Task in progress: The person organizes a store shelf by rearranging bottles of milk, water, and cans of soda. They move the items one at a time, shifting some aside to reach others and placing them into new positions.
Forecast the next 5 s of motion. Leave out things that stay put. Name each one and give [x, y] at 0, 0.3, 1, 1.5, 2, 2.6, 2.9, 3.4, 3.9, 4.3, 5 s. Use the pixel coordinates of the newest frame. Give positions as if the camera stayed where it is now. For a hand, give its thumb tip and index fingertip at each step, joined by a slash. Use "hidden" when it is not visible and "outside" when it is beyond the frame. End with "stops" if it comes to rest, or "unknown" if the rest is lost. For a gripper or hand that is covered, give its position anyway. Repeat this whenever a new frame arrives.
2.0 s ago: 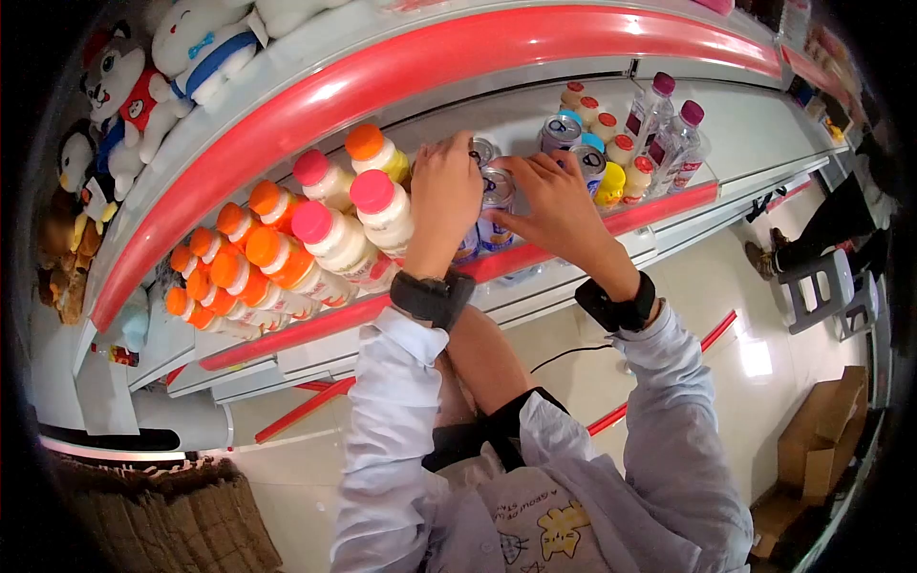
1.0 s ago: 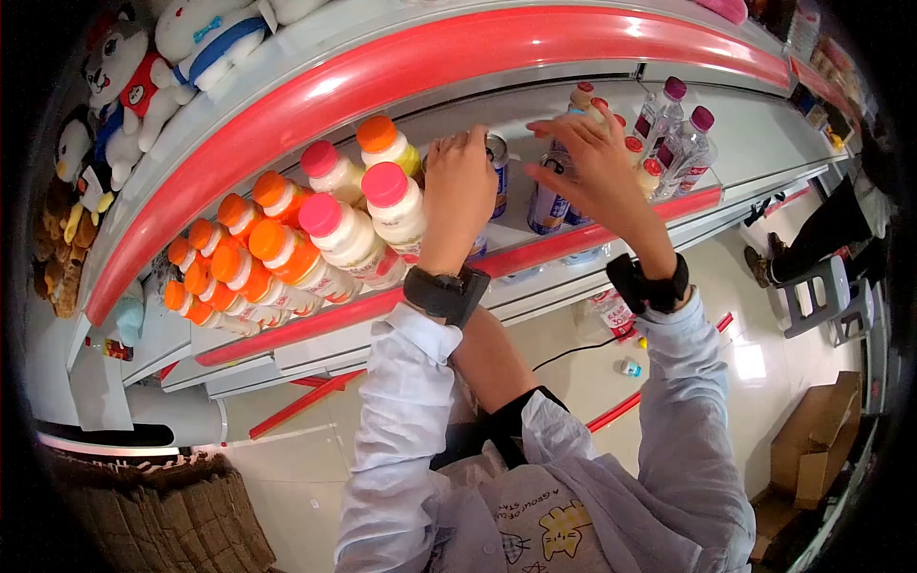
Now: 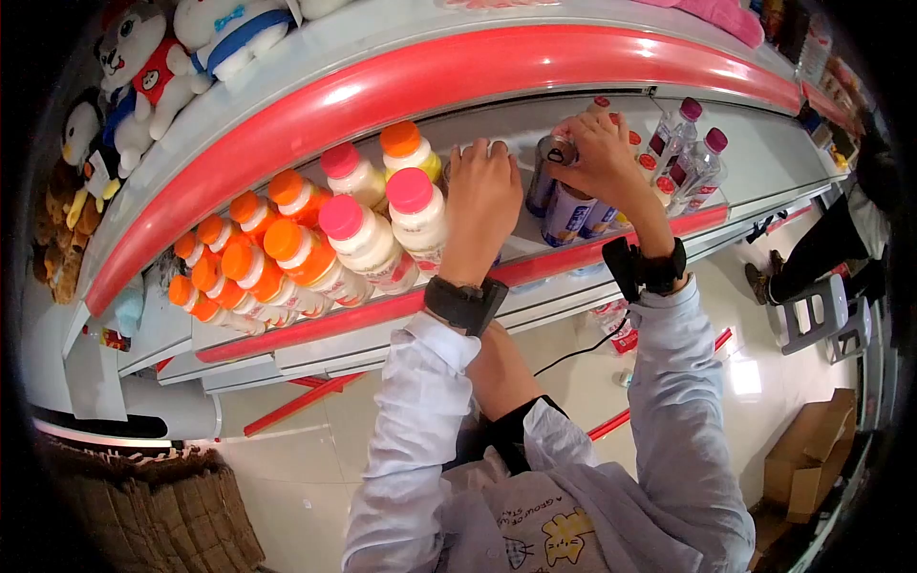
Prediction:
blue and silver drink can: [547, 175] [546, 176] [546, 177] [557, 156] stops
blue and silver drink can: [493, 250] [493, 250] [493, 250] [493, 250] [491, 231] [535, 220] [528, 225] stops
blue and silver drink can: hidden hidden hidden hidden [470, 204] [470, 204] [470, 204] [490, 191] [503, 192] [510, 184] [510, 184]
left hand: [512, 157]/[504, 158] [509, 161]/[503, 156] [507, 164]/[501, 157] [508, 144]/[509, 130] [443, 132]/[432, 128] stops
right hand: [549, 166]/[559, 132] [544, 157]/[552, 134] [548, 160]/[549, 137] [516, 213]/[515, 174] [484, 221]/[499, 192] [533, 206]/[537, 178] [475, 200]/[481, 156] [499, 173]/[496, 138] [498, 171]/[497, 151] [491, 187]/[492, 150] [460, 197]/[492, 162]

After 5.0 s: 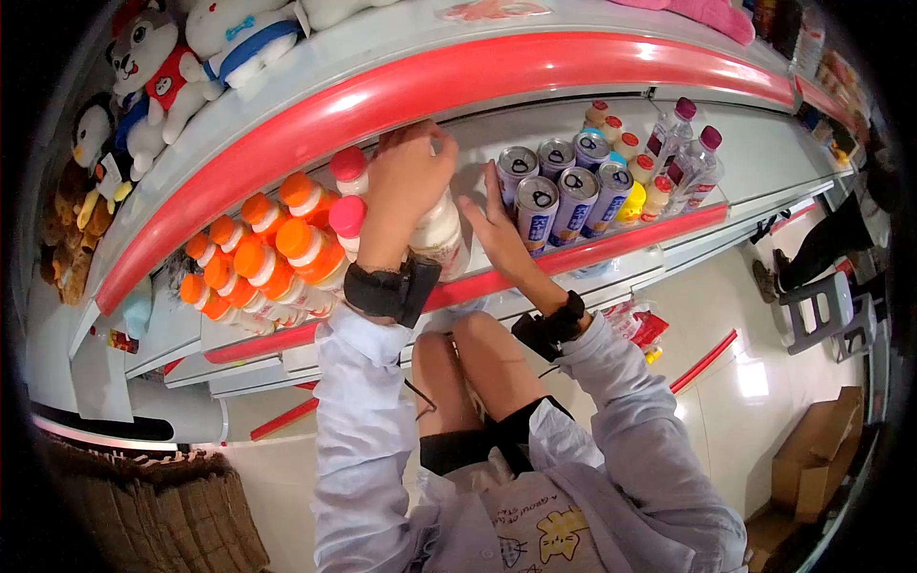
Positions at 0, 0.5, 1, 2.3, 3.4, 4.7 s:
white milk bottle with pink cap: [437, 229] [437, 229] [425, 225] [483, 220] stops
yellow-label bottle with orange cap: [413, 160] [413, 160] [413, 160] [421, 185] [457, 165] [453, 163]
white milk bottle with pink cap: [354, 231] [354, 231] [354, 231] [354, 231] [354, 231] [402, 247]
left hand: [449, 137]/[432, 132] [451, 135]/[437, 127] [387, 151]/[375, 139] [376, 168]/[384, 138] [383, 155]/[387, 145] [396, 182]/[380, 186]
right hand: [463, 199]/[493, 166] [449, 223]/[454, 180] [413, 212]/[435, 167] [402, 167]/[419, 131] [446, 145]/[452, 120] [448, 180]/[437, 130]

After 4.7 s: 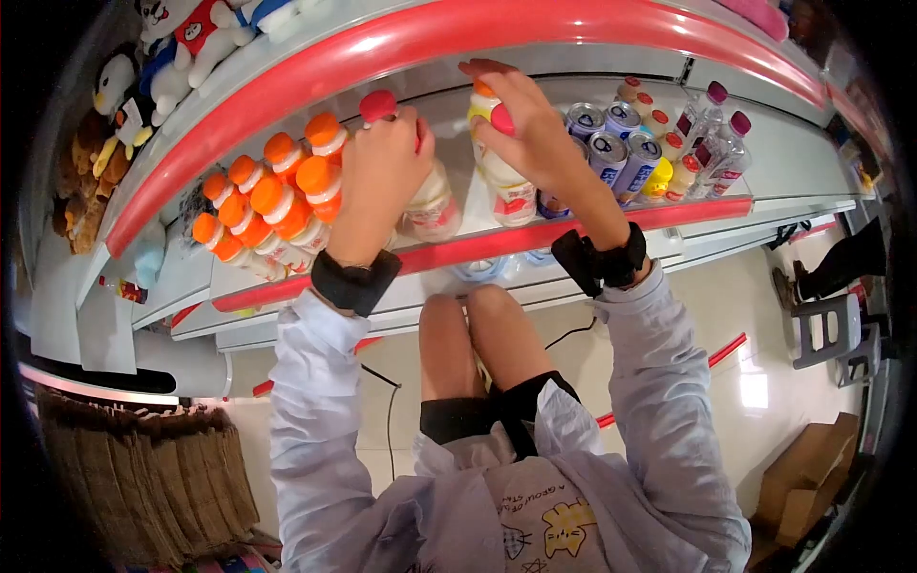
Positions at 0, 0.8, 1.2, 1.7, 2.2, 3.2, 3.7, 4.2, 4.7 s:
white milk bottle with pink cap: [426, 189] [455, 178] stops
white milk bottle with pink cap: [381, 117] [398, 149] [447, 115] [458, 114] [439, 110] stops
orange and white bottle with orange cap: [327, 193] [327, 193] [327, 193] [327, 193] [352, 214] [395, 190] stops
orange and white bottle with orange cap: [330, 142] [330, 142] [330, 142] [330, 142] [330, 142] [359, 135] [370, 133] [391, 129] [382, 124]
left hand: [425, 126]/[408, 130] [411, 106]/[384, 83] [456, 102]/[437, 80] [460, 93]/[441, 76] [357, 132]/[340, 128] [363, 116]/[333, 125] [378, 126]/[363, 105] [391, 113]/[376, 98] [291, 163]/[283, 173]
right hand: [478, 126]/[471, 75] [483, 96]/[483, 96] [488, 91]/[485, 93] [488, 91]/[488, 81] [495, 90]/[482, 79] [489, 90]/[480, 78] [484, 93]/[488, 85] [482, 95]/[489, 86] [491, 97]/[485, 80]

